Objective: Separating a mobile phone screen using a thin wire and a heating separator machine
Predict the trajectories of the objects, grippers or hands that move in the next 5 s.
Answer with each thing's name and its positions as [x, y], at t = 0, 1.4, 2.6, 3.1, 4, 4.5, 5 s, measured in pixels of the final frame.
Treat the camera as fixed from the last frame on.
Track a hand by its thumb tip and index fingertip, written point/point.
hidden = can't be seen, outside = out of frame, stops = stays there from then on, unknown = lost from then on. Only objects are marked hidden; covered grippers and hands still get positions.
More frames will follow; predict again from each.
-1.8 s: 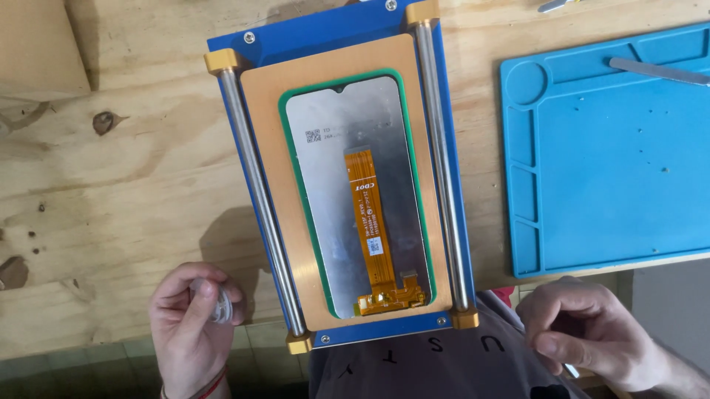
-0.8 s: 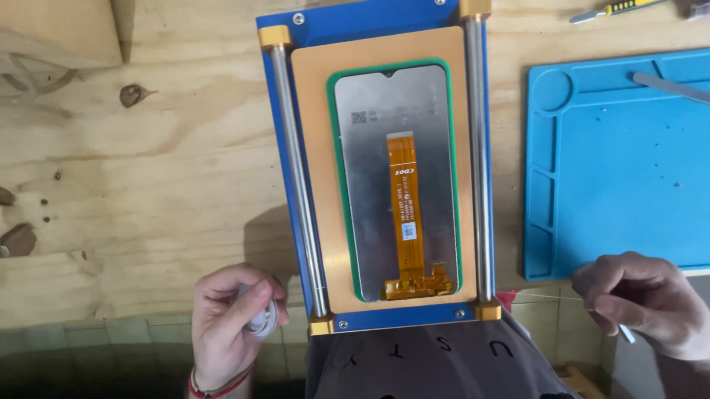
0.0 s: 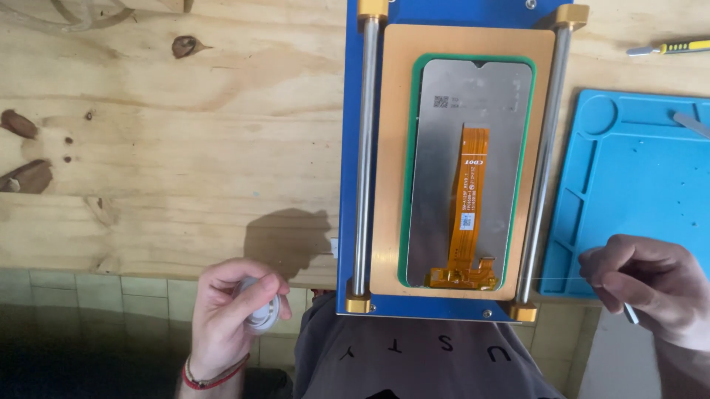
white spool of thin cutting wire: [261, 306] [258, 284] [204, 268] [216, 266] [240, 271] [208, 258] [199, 260]
thin metal wire handle: [629, 311] hidden [471, 385] [449, 387] hidden hidden hidden
left hand: [274, 282]/[277, 287] [271, 259]/[278, 269] [211, 238]/[221, 252] [219, 237]/[229, 249] [257, 251]/[259, 260] [220, 234]/[224, 238] [211, 236]/[216, 242]
right hand: [605, 275]/[602, 292] outside/[447, 392] [477, 374]/[466, 358] [455, 378]/[452, 364] outside [432, 388]/[427, 376] [418, 375]/[415, 368]

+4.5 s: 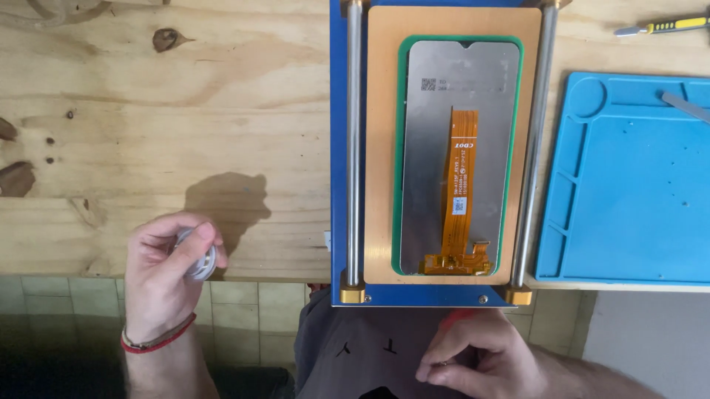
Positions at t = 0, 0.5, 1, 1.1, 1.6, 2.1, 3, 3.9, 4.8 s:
white spool of thin cutting wire: [196, 256] [187, 259] [209, 261] [213, 263] [224, 259] [189, 255] [200, 252] [167, 237] [177, 281]
thin metal wire handle: hidden hidden hidden [405, 376] hidden hidden [403, 361] [394, 354] hidden
left hand: [208, 231]/[213, 236] [198, 233]/[204, 240] [228, 239]/[231, 245] [230, 241]/[235, 247] [247, 240]/[249, 244] [203, 232]/[210, 240] [218, 226]/[224, 236] [184, 208]/[185, 212] [220, 260]/[225, 270]
right hand: [428, 378]/[422, 367] [413, 365]/[410, 359] [397, 371]/[396, 366] [396, 370]/[397, 366] [394, 373]/[397, 370] [403, 352]/[399, 346] [395, 355]/[395, 352] [402, 333]/[401, 334] [644, 288]/[640, 300]

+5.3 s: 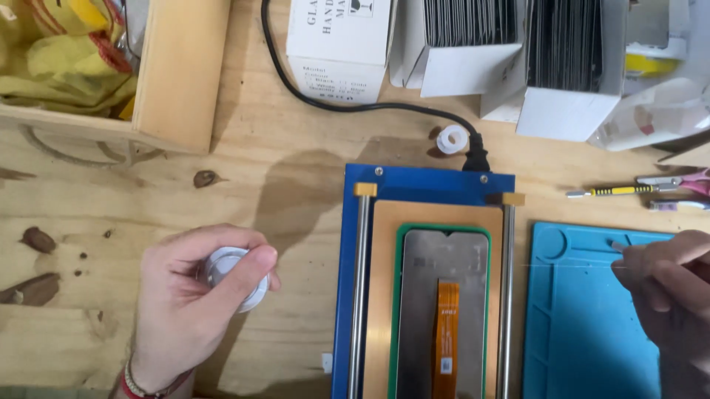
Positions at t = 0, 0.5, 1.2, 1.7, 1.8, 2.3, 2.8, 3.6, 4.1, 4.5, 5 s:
white spool of thin cutting wire: [237, 279] [267, 234] [271, 235] [264, 245] [261, 247] [237, 271] [223, 252] [191, 269] [206, 296] [220, 310] [249, 290]
thin metal wire handle: hidden hidden hidden [611, 284] [606, 287] [593, 289] [583, 292] [579, 290] [596, 296] [586, 289] [585, 307]
left hand: [273, 251]/[273, 269] [300, 214]/[293, 236] [303, 218]/[299, 234] [296, 227]/[288, 251] [292, 230]/[283, 253] [262, 253]/[260, 260] [247, 226]/[247, 241] [202, 245]/[221, 255] [234, 275]/[238, 296] [239, 289]/[247, 291] [264, 265]/[271, 268]
right hand: [621, 266]/[655, 276] [636, 239]/[659, 269] [629, 260]/[648, 289] [573, 245]/[589, 268] [570, 249]/[583, 270] [553, 251]/[565, 274] [549, 251]/[557, 272] [554, 249]/[552, 263] [567, 253]/[566, 260] [562, 250]/[563, 265] [553, 267]/[563, 284]

